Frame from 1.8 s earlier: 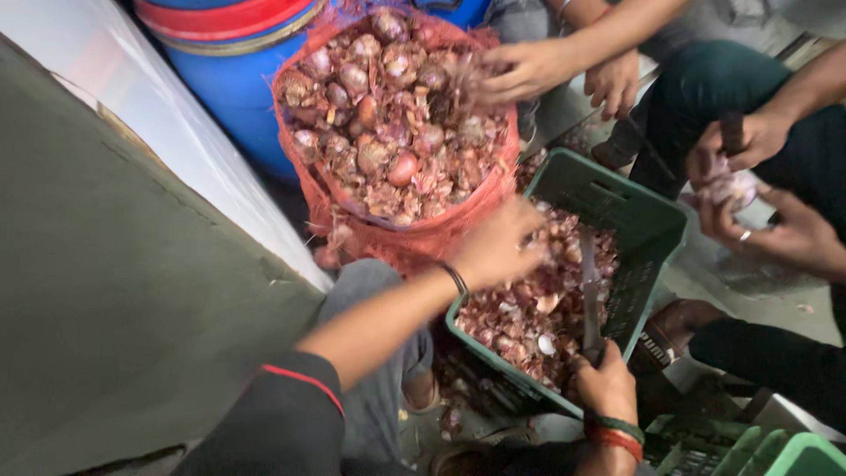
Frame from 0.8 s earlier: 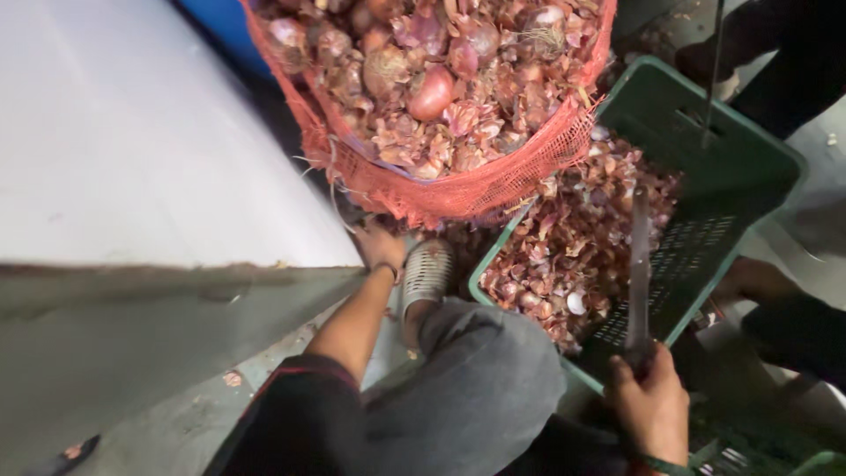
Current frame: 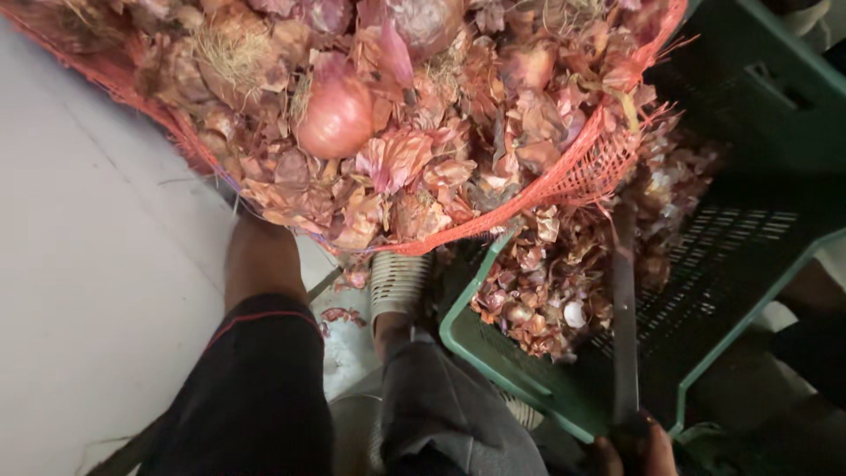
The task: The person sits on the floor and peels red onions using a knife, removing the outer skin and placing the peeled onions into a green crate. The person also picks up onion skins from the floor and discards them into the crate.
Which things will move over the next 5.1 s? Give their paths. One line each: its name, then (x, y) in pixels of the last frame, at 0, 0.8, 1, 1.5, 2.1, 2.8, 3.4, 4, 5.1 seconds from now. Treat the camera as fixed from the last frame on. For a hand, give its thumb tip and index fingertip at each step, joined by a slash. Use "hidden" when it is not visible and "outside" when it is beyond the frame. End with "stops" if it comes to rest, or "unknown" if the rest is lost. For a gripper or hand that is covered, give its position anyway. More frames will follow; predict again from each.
long kitchen knife: (624, 324) (602, 324) (605, 349) (638, 287) (673, 306) (629, 322) (564, 365) (706, 447) (707, 411)
pale purple onion: hidden hidden (385, 227) (311, 355) (342, 372) (340, 288) (499, 436) (532, 407) (558, 395)
left hand: (290, 132)/(263, 115) (384, 230)/(377, 213) (399, 233)/(375, 211) (317, 335)/(319, 322) (351, 378)/(354, 375) (344, 329)/(351, 297) (498, 382)/(550, 423) (561, 360)/(575, 385) (574, 352)/(593, 370)
right hand: (601, 435)/(634, 409) (570, 425)/(611, 398) (566, 429)/(600, 408) (576, 391)/(605, 374) (610, 418)/(632, 416) (579, 413)/(603, 396) (522, 446)/(557, 395) outside outside/(643, 462)

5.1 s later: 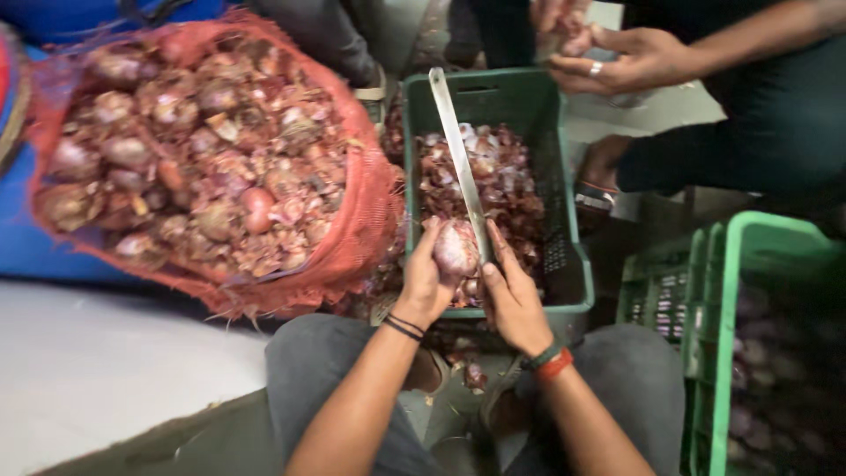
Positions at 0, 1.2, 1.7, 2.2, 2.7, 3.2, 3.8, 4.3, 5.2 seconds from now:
long kitchen knife: (463, 178) (433, 169) (491, 166) (458, 155) (496, 142) (471, 145) (469, 161) (503, 147) (488, 142)
pale purple onion: (456, 249) (474, 238) (452, 229) (479, 233) (481, 249) (473, 245) (494, 255) (480, 248) (484, 246)
left hand: (433, 223)/(454, 222) (454, 226)/(462, 227) (439, 212)/(458, 209) (468, 228)/(484, 214) (494, 260)/(493, 224) (488, 257)/(485, 221) (501, 266)/(505, 235) (492, 260)/(491, 231) (497, 262)/(486, 226)
right hand: (485, 268)/(491, 225) (487, 253)/(507, 259) (529, 263)/(533, 228) (497, 266)/(504, 252) (504, 257)/(509, 239) (504, 269)/(507, 246) (520, 258)/(529, 243) (510, 259)/(520, 236) (498, 267)/(507, 229)

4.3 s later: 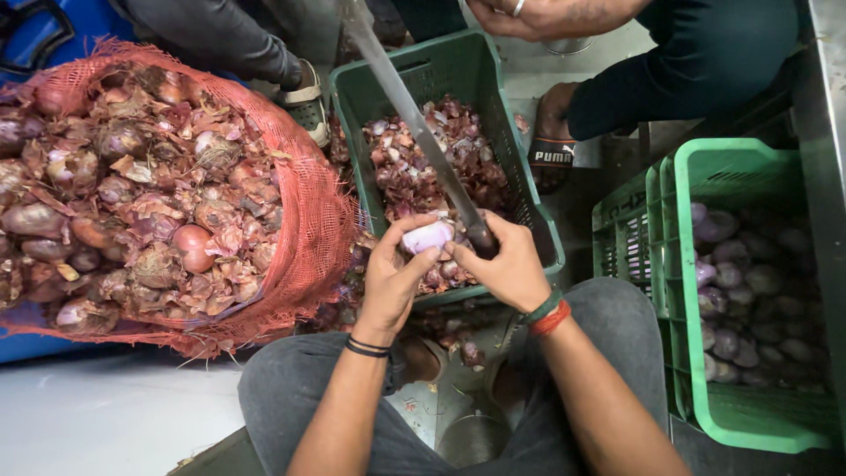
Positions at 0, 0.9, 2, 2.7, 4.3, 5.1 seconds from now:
long kitchen knife: (420, 132) (402, 130) hidden (380, 238) (354, 171) (308, 198)
pale purple onion: (427, 239) (433, 236) hidden hidden (693, 282) hidden
smooth pink-red onion: (193, 246) (193, 246) (193, 246) (193, 246) (337, 241) (385, 240)
left hand: (436, 251)/(431, 221) (444, 251)/(428, 215) (537, 267)/(545, 234) (640, 328)/(650, 327) (311, 216)/(325, 206) (362, 222)/(388, 226)
right hand: (453, 247)/(459, 220) (442, 259)/(443, 217) (435, 258)/(441, 240) (416, 291)/(419, 272) (411, 258)/(401, 224) (377, 283)/(381, 224)

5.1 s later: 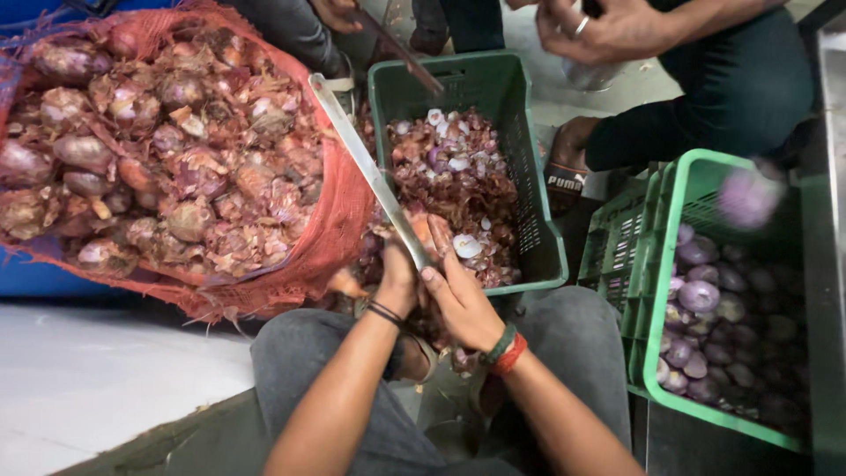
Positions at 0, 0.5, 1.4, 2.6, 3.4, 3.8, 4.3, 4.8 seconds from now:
long kitchen knife: (374, 178) (418, 153) (413, 153) (387, 153) (387, 170) (425, 209) (449, 141) (456, 138)
smooth pink-red onion: (420, 235) (427, 239) (416, 242) (439, 248) (404, 214) (432, 226) (444, 240) (446, 237)
left hand: (401, 215)/(425, 222) (400, 210)/(437, 211) (386, 215)/(416, 218) (410, 221)/(430, 222) (387, 211)/(405, 192) (442, 252)/(431, 201) (447, 261)/(444, 211) (443, 256)/(445, 214)
right hand: (425, 267)/(436, 213) (455, 256)/(458, 207) (456, 255)/(460, 204) (446, 266)/(458, 216) (466, 263)/(476, 241) (457, 260)/(469, 249) (491, 229)/(495, 234) (491, 217)/(494, 231)

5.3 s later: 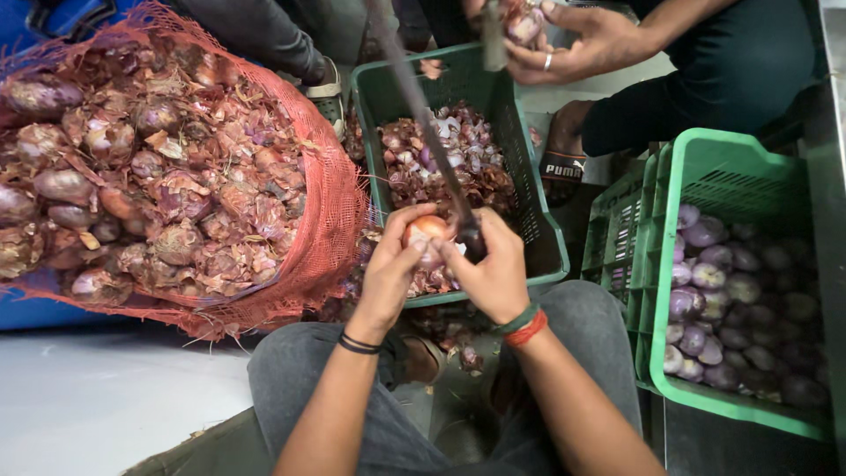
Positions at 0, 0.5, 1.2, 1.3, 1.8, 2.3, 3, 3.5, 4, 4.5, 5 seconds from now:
long kitchen knife: (426, 126) (409, 180) (434, 127) (450, 120) (342, 174) (355, 175) (463, 122) (374, 149) (352, 174) (409, 146) (392, 155)
smooth pink-red onion: (427, 237) (410, 224) (420, 239) (414, 239) (410, 235) (411, 233) (420, 241) (413, 230) (419, 231) stops
left hand: (422, 243)/(427, 210) (419, 234)/(405, 203) (411, 243)/(410, 209) (397, 234)/(412, 208) (394, 231)/(402, 207) (400, 231)/(396, 213) (411, 239)/(416, 211) (413, 235)/(412, 203) (420, 237)/(406, 204) (422, 251)/(419, 206) (412, 238)/(414, 209)
right hand: (440, 240)/(453, 230) (463, 234)/(467, 232) (464, 218)/(477, 217) (469, 211)/(487, 204) (440, 244)/(443, 249) (443, 249)/(449, 256) (481, 214)/(492, 211) (456, 227)/(464, 238) (457, 245)/(459, 253) (456, 243)/(464, 241) (440, 255)/(452, 246)

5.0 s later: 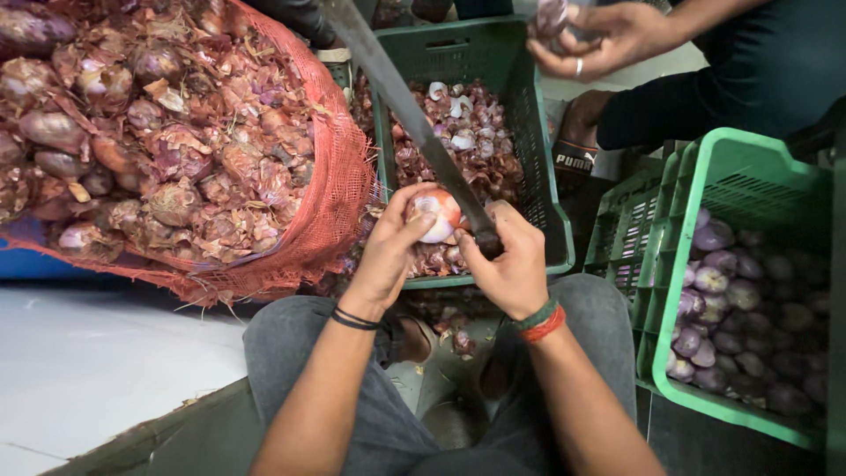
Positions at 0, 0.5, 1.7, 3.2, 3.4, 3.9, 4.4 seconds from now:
long kitchen knife: (416, 126) (464, 110) (430, 112) (450, 171) (462, 150) (432, 174) (422, 141)
brown-skinned onion: (174, 204) (174, 204) (174, 204) (174, 204) (174, 204) (151, 208) (385, 208)
left hand: (430, 217)/(432, 187) (444, 246)/(437, 207) (439, 232)/(425, 193) (706, 273)/(701, 214) (433, 203)/(422, 184) (188, 203)/(123, 190) (356, 175)/(377, 172)
right hand: (460, 236)/(472, 227) (498, 205)/(510, 201) (466, 214)/(472, 195) (480, 233)/(496, 205) (493, 234)/(505, 202) (461, 239)/(474, 220) (467, 241)/(463, 190)

